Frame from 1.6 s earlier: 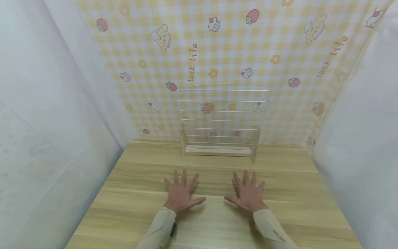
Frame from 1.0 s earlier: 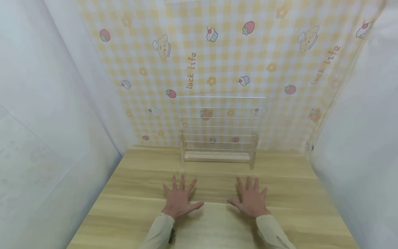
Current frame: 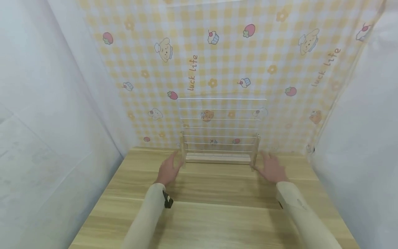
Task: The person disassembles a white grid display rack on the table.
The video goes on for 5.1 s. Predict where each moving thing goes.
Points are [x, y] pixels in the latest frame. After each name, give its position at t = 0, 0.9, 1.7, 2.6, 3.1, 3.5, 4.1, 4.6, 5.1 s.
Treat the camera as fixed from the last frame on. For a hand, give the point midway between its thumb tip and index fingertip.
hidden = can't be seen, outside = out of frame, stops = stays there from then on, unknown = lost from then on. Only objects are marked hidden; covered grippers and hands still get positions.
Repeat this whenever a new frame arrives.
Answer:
white wire grid panel: [221, 132] [221, 132] [221, 132] [217, 136] [213, 140] [209, 146] [206, 149] stops
wooden rack stand: [218, 158] [218, 158] [219, 158] [216, 163] [213, 167] [211, 172] [209, 176] stops
left hand: [178, 156] [179, 133] [181, 134] [176, 143] [172, 154] [171, 162] [170, 171] stops
right hand: [255, 158] [260, 132] [256, 136] [252, 136] [247, 136] [241, 136] [239, 136] [223, 143] [215, 146]

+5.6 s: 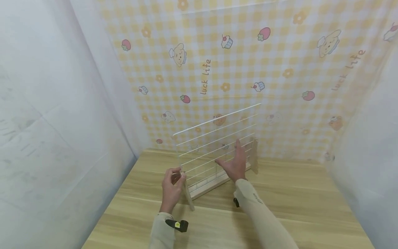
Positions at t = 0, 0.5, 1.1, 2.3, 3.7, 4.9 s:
white wire grid panel: [218, 153] [218, 153] [218, 155] [220, 147] [216, 122] [239, 153]
right hand: [224, 150] [224, 150] [225, 151] [227, 145] [229, 120] [251, 148]

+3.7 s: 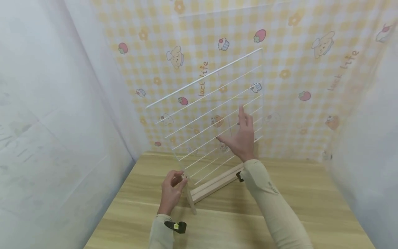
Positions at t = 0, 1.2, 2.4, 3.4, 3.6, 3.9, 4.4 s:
white wire grid panel: [214, 123] [238, 154] [268, 179] [276, 190] [277, 192] [276, 194] [277, 198]
left hand: [183, 178] [184, 177] [185, 179] [184, 185] [184, 186] [184, 188] [183, 192]
right hand: [227, 121] [249, 149] [274, 170] [278, 179] [280, 180] [280, 182] [282, 189]

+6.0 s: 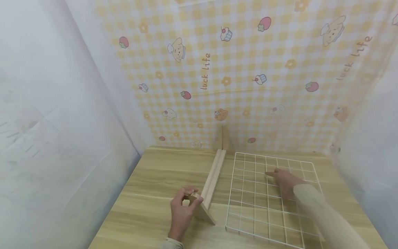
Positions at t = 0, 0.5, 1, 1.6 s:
left hand: [197, 198] [202, 201] [206, 202] [209, 202]

